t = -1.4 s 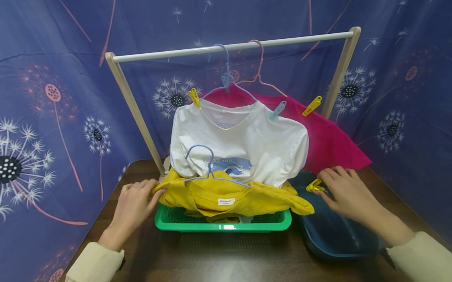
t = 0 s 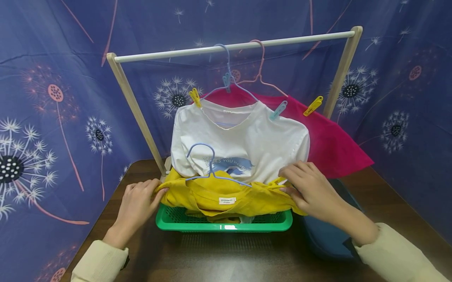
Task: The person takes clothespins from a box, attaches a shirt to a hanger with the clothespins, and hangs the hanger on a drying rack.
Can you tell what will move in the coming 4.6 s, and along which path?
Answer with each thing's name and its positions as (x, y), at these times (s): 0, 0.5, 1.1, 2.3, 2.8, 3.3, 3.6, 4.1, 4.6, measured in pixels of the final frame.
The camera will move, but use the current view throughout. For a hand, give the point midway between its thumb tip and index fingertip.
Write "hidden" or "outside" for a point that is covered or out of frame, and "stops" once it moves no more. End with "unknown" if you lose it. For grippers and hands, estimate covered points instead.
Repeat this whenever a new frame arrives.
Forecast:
right hand: (285, 185) (281, 188) (279, 189) (280, 191) (290, 185) (314, 182) (322, 186) (321, 193) (321, 192)

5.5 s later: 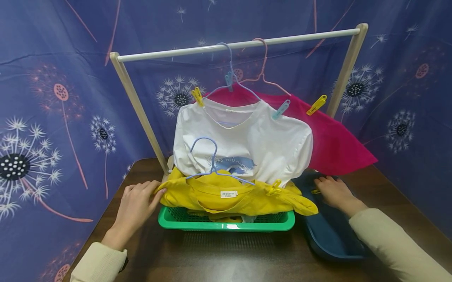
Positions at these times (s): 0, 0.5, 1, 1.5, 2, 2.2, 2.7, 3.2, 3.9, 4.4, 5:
yellow clothespin: (317, 191) (319, 195) (317, 198) (316, 197) (317, 192) (317, 188) (317, 186) (310, 179) (276, 169) (247, 178) (213, 188)
right hand: (326, 193) (326, 196) (322, 202) (321, 201) (323, 198) (325, 194) (326, 189) (317, 183) (283, 171) (253, 182) (216, 191)

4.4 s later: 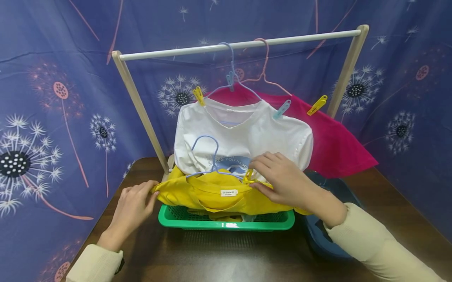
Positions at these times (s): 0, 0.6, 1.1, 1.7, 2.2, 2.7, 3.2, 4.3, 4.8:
yellow T-shirt: (230, 197) (226, 200) (227, 206) (223, 202) (216, 202) (213, 201) (211, 202) (221, 204) (226, 200)
blue wire hanger: (214, 167) (214, 165) (215, 156) (214, 161) (215, 163) (215, 165) (214, 165) (216, 162) (217, 149)
yellow clothespin: (249, 177) (214, 186) (189, 183) (172, 177) (170, 179) (170, 181) (170, 181) (173, 176) (178, 176)
right hand: (254, 181) (216, 190) (191, 185) (175, 174) (172, 175) (170, 178) (170, 178) (180, 175) (210, 173)

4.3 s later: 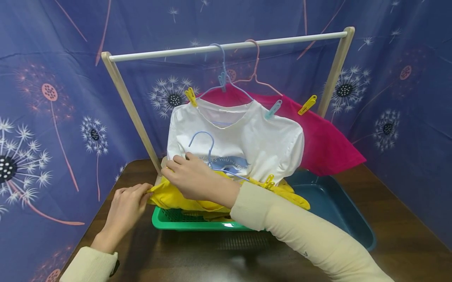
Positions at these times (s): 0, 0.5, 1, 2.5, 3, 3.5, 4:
yellow T-shirt: (215, 204) (220, 200) (224, 195) (220, 197) (220, 193) (220, 177) (212, 162)
blue wire hanger: (210, 162) (211, 149) (209, 165) (209, 167) (204, 155) (191, 127) (183, 90)
yellow clothespin: (268, 183) (268, 183) (268, 183) (268, 183) (269, 173) (266, 142) (258, 107)
yellow clothespin: (167, 178) (171, 177) (171, 177) (171, 177) (164, 167) (152, 142) (144, 110)
left hand: (153, 194) (153, 194) (153, 194) (152, 194) (148, 182) (140, 158) (132, 131)
right hand: (173, 176) (203, 173) (243, 170) (284, 200) (286, 187) (286, 155) (276, 121)

